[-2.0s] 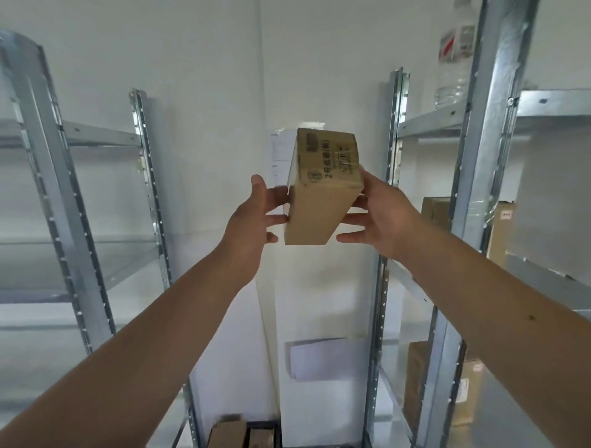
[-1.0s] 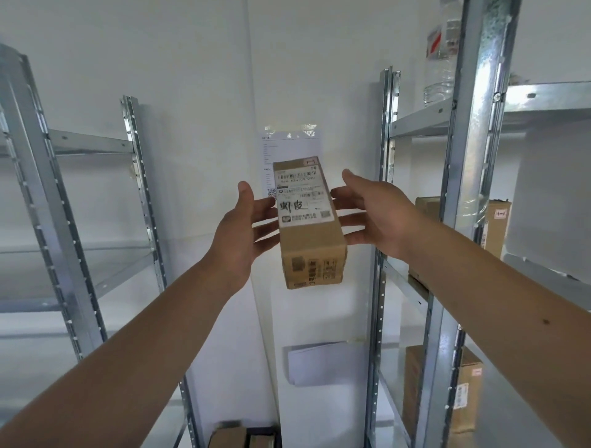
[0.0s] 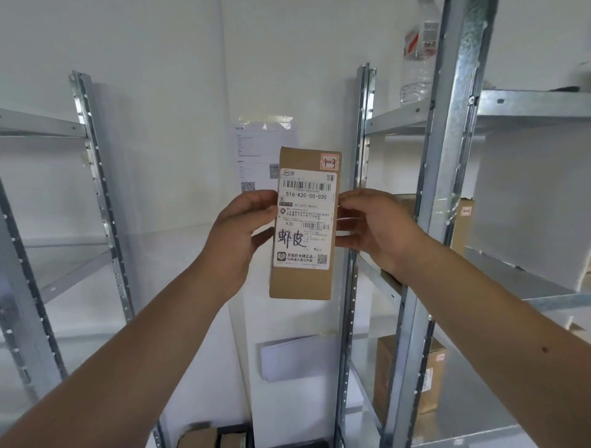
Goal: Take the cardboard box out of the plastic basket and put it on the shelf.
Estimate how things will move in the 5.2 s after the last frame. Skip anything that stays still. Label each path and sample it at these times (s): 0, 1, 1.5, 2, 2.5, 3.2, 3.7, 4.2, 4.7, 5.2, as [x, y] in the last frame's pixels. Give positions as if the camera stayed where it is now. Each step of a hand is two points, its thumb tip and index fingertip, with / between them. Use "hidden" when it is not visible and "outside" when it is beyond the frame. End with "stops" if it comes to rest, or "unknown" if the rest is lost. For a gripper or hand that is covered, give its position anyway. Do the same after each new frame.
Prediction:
narrow cardboard box with white label: [306, 224] outside outside outside outside outside outside outside outside outside
left hand: [271, 214]/[277, 199] outside outside outside outside outside outside outside outside outside
right hand: [340, 204]/[332, 207] outside outside outside outside outside outside outside outside outside

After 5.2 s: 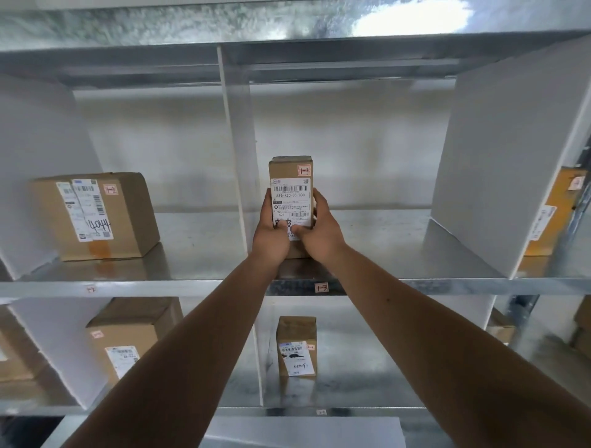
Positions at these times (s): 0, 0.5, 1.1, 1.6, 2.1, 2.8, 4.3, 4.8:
left hand: [279, 225]/[272, 192] [289, 251]/[294, 233] [135, 386]/[142, 367] outside outside outside outside outside
right hand: [296, 230]/[313, 189] [293, 254]/[293, 238] [181, 376]/[182, 356] outside outside outside outside outside

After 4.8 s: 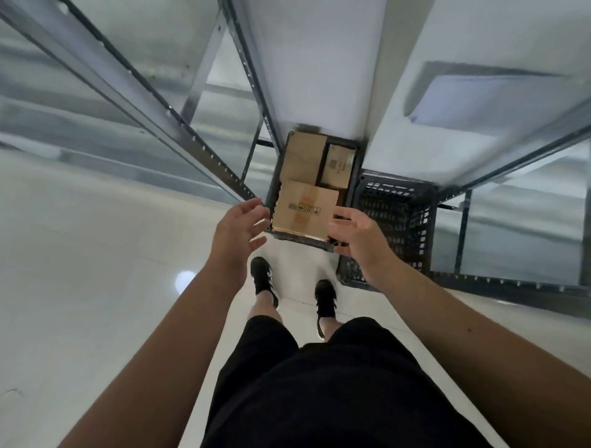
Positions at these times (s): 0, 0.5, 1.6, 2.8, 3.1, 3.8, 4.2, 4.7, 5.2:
cardboard box with orange-printed tape: [305, 210] [305, 210] [305, 209] outside hidden hidden hidden hidden hidden
left hand: [260, 211]/[263, 203] [267, 183]/[269, 182] [291, 197]/[285, 196] outside unknown
right hand: [328, 224]/[329, 211] [320, 208]/[325, 202] [320, 208]/[328, 206] outside unknown

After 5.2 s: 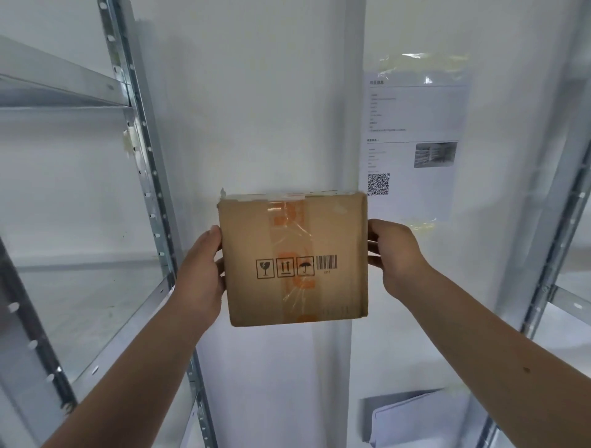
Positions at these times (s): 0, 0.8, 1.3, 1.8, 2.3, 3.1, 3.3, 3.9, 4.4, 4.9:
cardboard box with orange-printed tape: [294, 259] [297, 258] [299, 291] [289, 295] [336, 293] [349, 355] [365, 417] hidden hidden hidden
left hand: [220, 226]/[236, 226] [218, 240]/[246, 242] [223, 253]/[253, 262] [250, 263]/[236, 260] [304, 302]/[288, 270] [319, 379]/[292, 317] [318, 446]/[303, 358] unknown
right hand: [363, 232]/[352, 233] [361, 235]/[348, 247] [363, 247]/[347, 269] [335, 316]/[335, 288] [355, 310]/[354, 286] [380, 372]/[384, 335] outside/[410, 402] unknown

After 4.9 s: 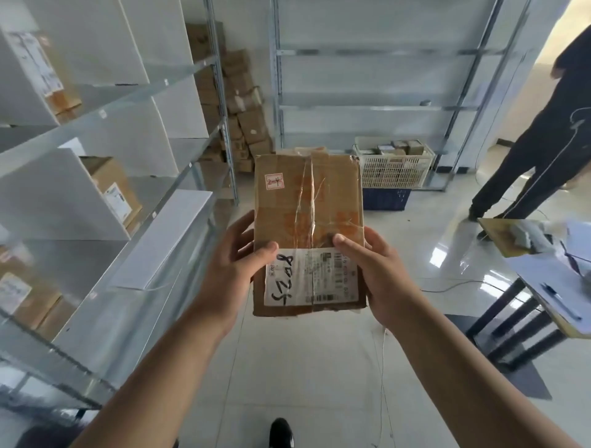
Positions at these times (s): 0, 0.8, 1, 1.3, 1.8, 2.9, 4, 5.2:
cardboard box with orange-printed tape: [309, 234] [310, 113] [323, 98] [326, 83] [299, 72] [275, 54] [244, 58] [231, 82]
left hand: [276, 246]/[266, 214] [294, 137]/[293, 124] [305, 124]/[304, 112] [310, 110]/[307, 101] [289, 98]/[285, 92] [264, 85]/[256, 81] [238, 88]/[222, 89] [227, 114]/[215, 108]
right hand: [337, 239]/[336, 230] [327, 139]/[327, 139] [333, 125]/[332, 126] [333, 108]/[333, 110] [307, 93]/[307, 96] [273, 82]/[271, 84] [235, 89]/[231, 90] [229, 105]/[221, 102]

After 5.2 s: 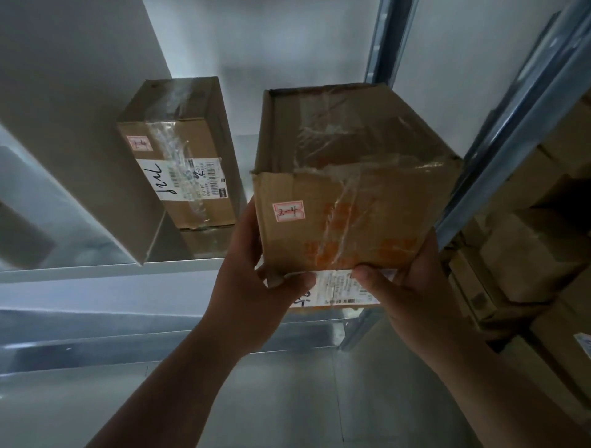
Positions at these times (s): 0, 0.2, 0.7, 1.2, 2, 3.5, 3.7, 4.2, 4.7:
cardboard box with orange-printed tape: [349, 196] [335, 168] [326, 129] [332, 101] [321, 84] hidden hidden hidden hidden
left hand: [312, 280]/[281, 213] [310, 248]/[280, 189] [305, 192]/[275, 141] [307, 190]/[278, 146] outside unknown
right hand: [358, 269]/[389, 210] [343, 237]/[374, 196] [332, 178]/[362, 150] [343, 186]/[357, 165] outside/[195, 411] unknown

